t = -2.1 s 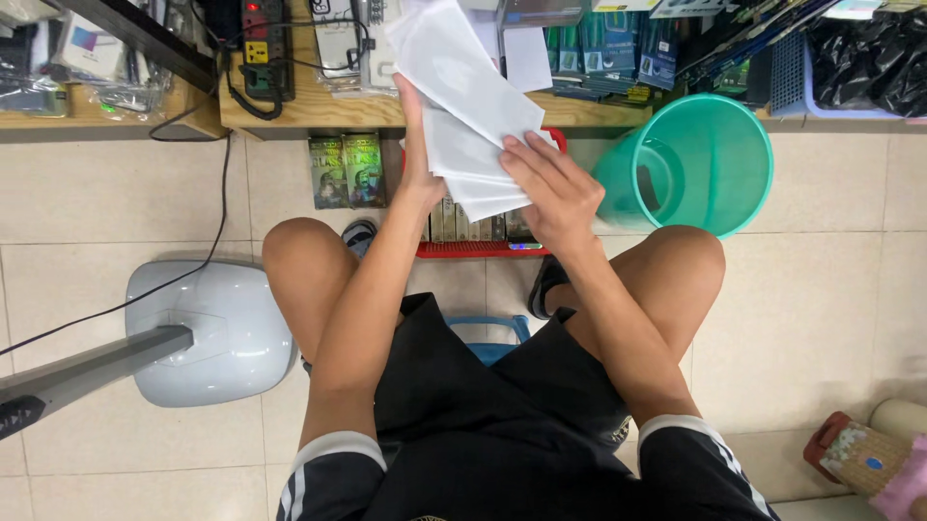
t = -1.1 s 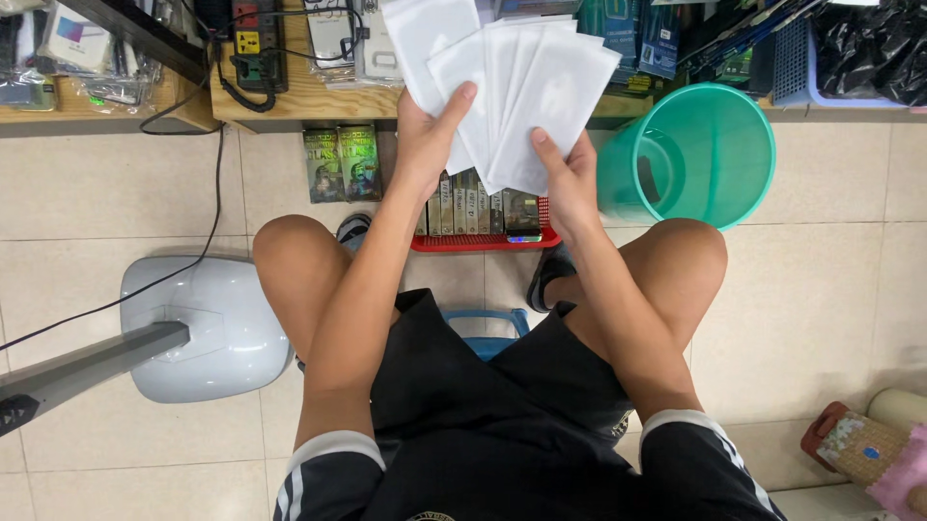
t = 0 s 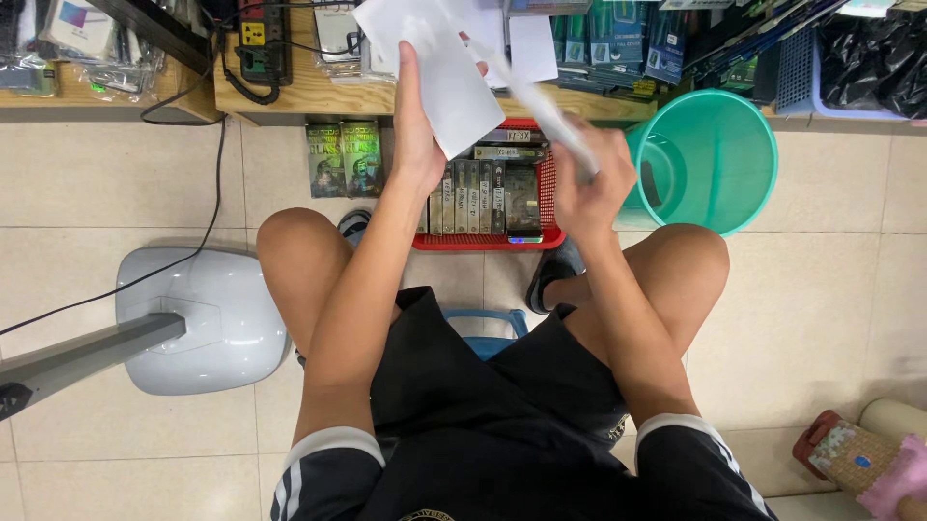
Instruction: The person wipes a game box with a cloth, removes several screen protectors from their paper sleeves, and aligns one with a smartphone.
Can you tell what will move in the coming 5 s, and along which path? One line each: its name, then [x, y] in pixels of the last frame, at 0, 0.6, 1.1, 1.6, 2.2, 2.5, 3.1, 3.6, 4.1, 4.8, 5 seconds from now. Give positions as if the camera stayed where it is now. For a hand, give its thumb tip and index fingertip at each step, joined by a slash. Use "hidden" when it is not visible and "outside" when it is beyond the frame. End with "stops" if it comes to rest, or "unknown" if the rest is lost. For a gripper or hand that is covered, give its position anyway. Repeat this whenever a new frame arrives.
stack of white paper sleeves: [463, 84] [467, 87] [521, 82] [505, 99] [513, 103] [553, 89] [538, 91] [473, 110] [488, 117] [483, 126] [500, 126]
left hand: [401, 51]/[442, 33] [420, 57]/[409, 42] [470, 74]/[463, 60] [424, 82]/[473, 96] [433, 70]/[482, 61] [502, 93]/[513, 73] [512, 99]/[508, 81] [500, 99]/[466, 87] [543, 150]/[474, 43] [527, 135]/[508, 105] [552, 160]/[522, 94]
right hand: [566, 140]/[574, 123] [550, 174]/[550, 166] [566, 126]/[571, 108] [539, 135]/[522, 128] [530, 139]/[529, 127] [559, 125]/[559, 105] [541, 127]/[561, 99] [490, 155]/[504, 115] [542, 115]/[502, 110] [526, 113]/[480, 117] [519, 114]/[478, 124]

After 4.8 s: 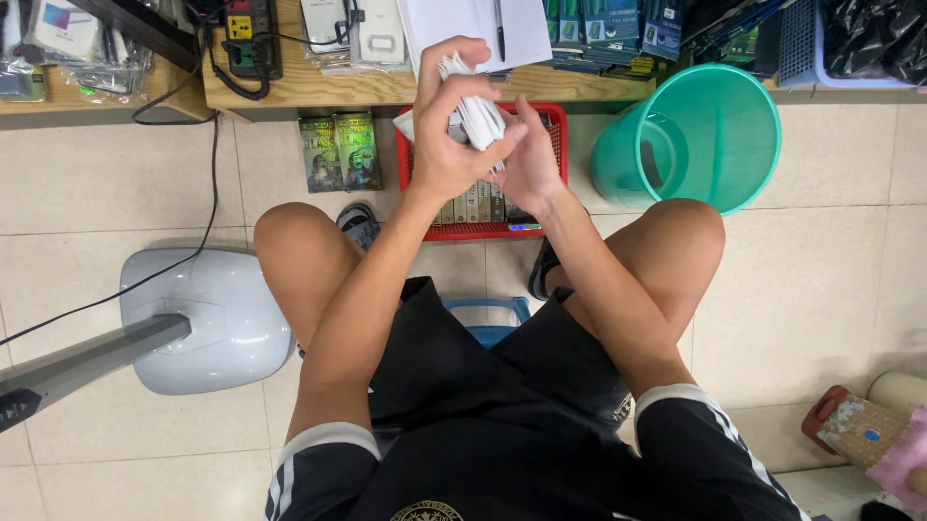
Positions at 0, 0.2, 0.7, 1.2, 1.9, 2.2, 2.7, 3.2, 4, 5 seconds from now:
stack of white paper sleeves: [475, 110] [484, 109] [486, 100] [502, 106] [508, 82] [486, 62] [480, 91] [434, 85] [420, 94] [452, 84]
dark screen protector box: [520, 217] [520, 217] [520, 217] [520, 217] [520, 217] [520, 217] [520, 217] [520, 217] [511, 175] [528, 167]
left hand: [519, 117]/[499, 86] [547, 142]/[513, 73] [535, 124]/[510, 60] [510, 93]/[491, 46] [520, 108]/[466, 50] [494, 82]/[441, 45] [515, 121]/[477, 74] [451, 85]/[430, 74] [451, 93]/[429, 83] [464, 98]/[434, 84]
right hand: [520, 95]/[472, 102] [512, 97]/[471, 109] [500, 113]/[475, 107] [470, 180]/[485, 105] [481, 160]/[495, 94] [468, 180]/[493, 96] [475, 201]/[513, 130] [526, 217]/[546, 206] [521, 212]/[535, 212] [510, 211]/[534, 201]

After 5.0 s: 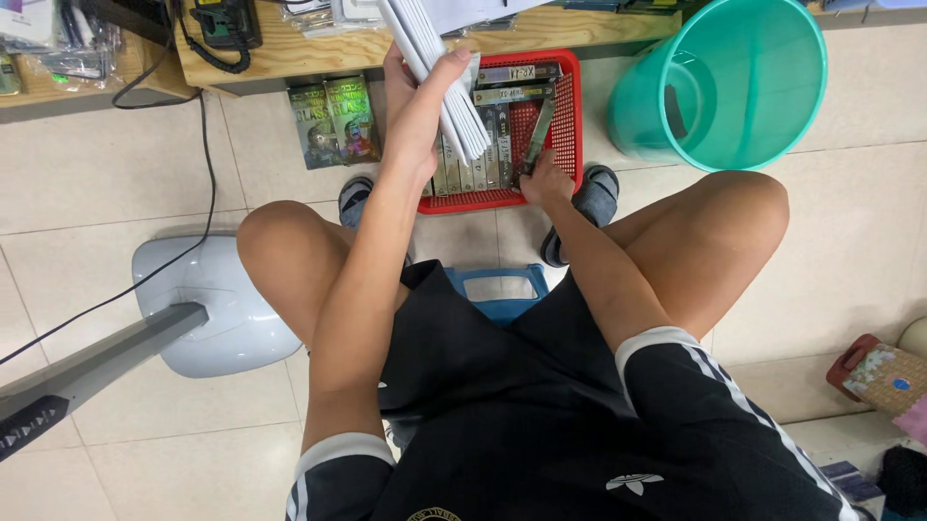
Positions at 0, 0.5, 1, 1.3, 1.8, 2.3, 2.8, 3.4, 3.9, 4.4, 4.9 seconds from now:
stack of white paper sleeves: [437, 75] [411, 64] [381, 74] [344, 88] [413, 155] [416, 158] [442, 177] stops
dark screen protector box: [539, 135] [527, 135] [520, 164] stops
single white paper sleeve: hidden hidden hidden hidden hidden hidden [455, 136] [461, 47] [506, 69] stops
left hand: [462, 56]/[427, 41] [460, 52]/[425, 40] [462, 60]/[411, 35] [458, 47]/[389, 27] [413, 47]/[367, 28] [404, 53]/[395, 28] [406, 40]/[404, 18] [497, 26]/outside [541, 58]/[498, 16] [503, 107]/[502, 21] [499, 111]/[501, 24]
right hand: [521, 173]/[546, 160] [529, 175]/[534, 148] [500, 94]/[499, 95] [457, 102]/[443, 82] [445, 145]/[452, 131] [440, 168]/[455, 163] [463, 143]/[462, 151] [490, 121]/[492, 77] [514, 138]/[533, 116] [561, 53]/[558, 62] [572, 43]/[571, 55]

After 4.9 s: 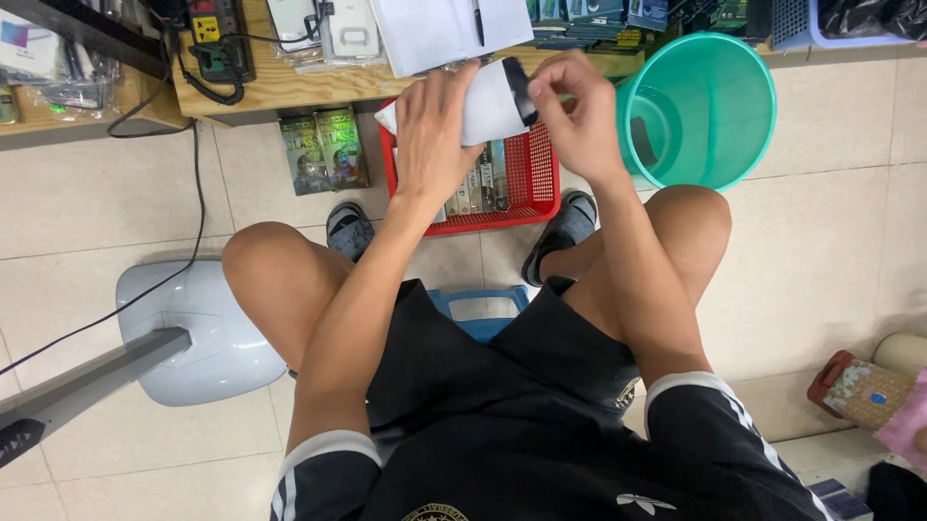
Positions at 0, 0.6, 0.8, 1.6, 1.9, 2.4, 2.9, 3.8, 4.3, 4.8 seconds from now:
single white paper sleeve: [478, 104] [482, 114] [484, 114] [455, 91] [453, 85] [451, 91] stops
black printed screen protector: [519, 91] [538, 68] [537, 75] [544, 71] [510, 95] [501, 99] [501, 101] [500, 104] [500, 100] [502, 95]
left hand: [474, 140]/[472, 64] [511, 154]/[477, 69] [514, 157]/[484, 72] [448, 102]/[453, 82] [454, 74]/[474, 56] [466, 78]/[476, 61] [468, 82]/[477, 68] [466, 77]/[479, 67] [467, 78]/[477, 63] [464, 77]/[473, 59]
right hand: [535, 81]/[535, 92] [553, 112]/[545, 46] [536, 135]/[527, 30] [601, 50]/[535, 29] [555, 64]/[481, 79] [540, 69]/[469, 75] [541, 72]/[461, 92] stops

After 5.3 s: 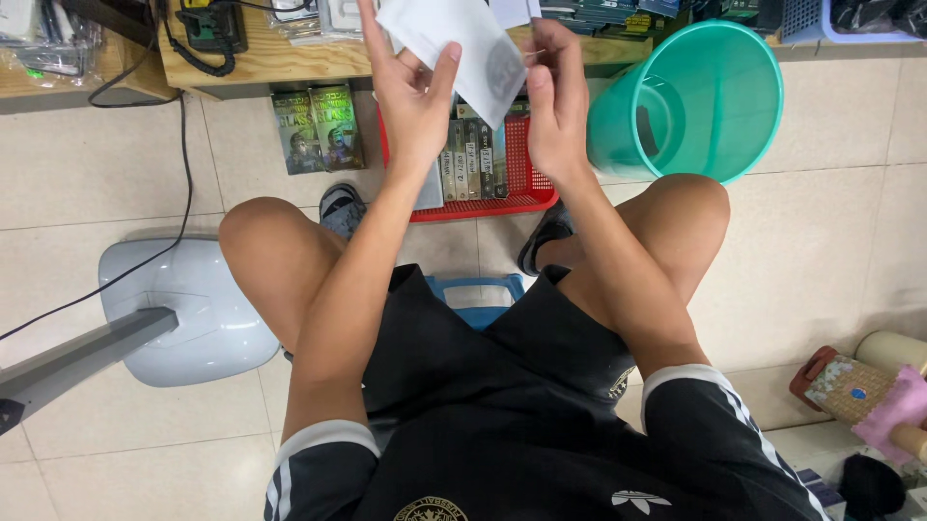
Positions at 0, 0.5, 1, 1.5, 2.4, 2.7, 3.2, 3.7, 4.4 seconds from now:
single white paper sleeve: [463, 46] [473, 37] [482, 83] [496, 98] [452, 99] [459, 95] [466, 96] [473, 98] [463, 93]
black printed screen protector: [524, 58] [487, 58] [513, 102] [524, 122] [494, 85] [502, 88] [508, 93] [511, 98] [510, 89]
left hand: [452, 46]/outside [471, 57]/[475, 49] [499, 82]/[505, 56] [514, 104]/[521, 75] [477, 57]/[481, 40] [487, 70]/[490, 50] [494, 75]/[497, 56] [499, 81]/[504, 59] [493, 69]/[499, 47]
right hand: [544, 72]/[535, 31] [475, 95]/[512, 25] [532, 66]/[549, 19] [613, 18]/[586, 39] [496, 114]/[536, 29] [462, 161]/[502, 51] [460, 144]/[509, 44] [464, 131]/[521, 38] [566, 68]/[566, 34]

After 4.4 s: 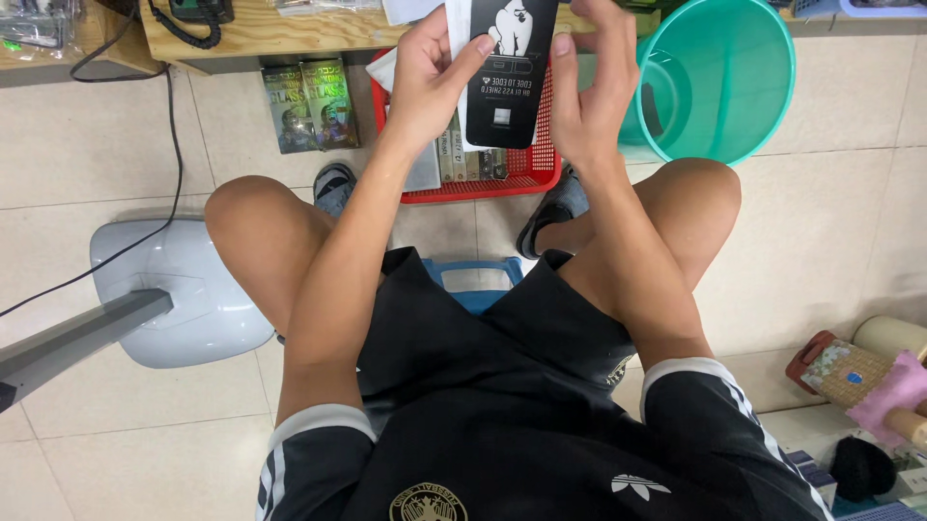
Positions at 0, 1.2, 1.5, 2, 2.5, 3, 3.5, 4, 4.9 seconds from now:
single white paper sleeve: [461, 65] [470, 55] [491, 58] [462, 38] [474, 48] [480, 60] [475, 37] [463, 6] [387, 23]
black printed screen protector: [510, 61] [580, 50] [647, 26] [546, 54] [543, 47] [543, 55] [553, 40] [578, 34] [506, 74]
left hand: [492, 38]/[499, 15] [463, 16]/[446, 65] [493, 45]/[485, 72] [458, 20]/outside [443, 2]/[461, 24] [458, 19]/[447, 42] [452, 22]/outside outside/[396, 1] outside
right hand: [571, 37]/outside [580, 36]/outside outside [592, 31]/[501, 35] [573, 32]/[500, 34] [565, 41]/[501, 40] [575, 34]/[517, 36] outside [533, 41]/[482, 48]

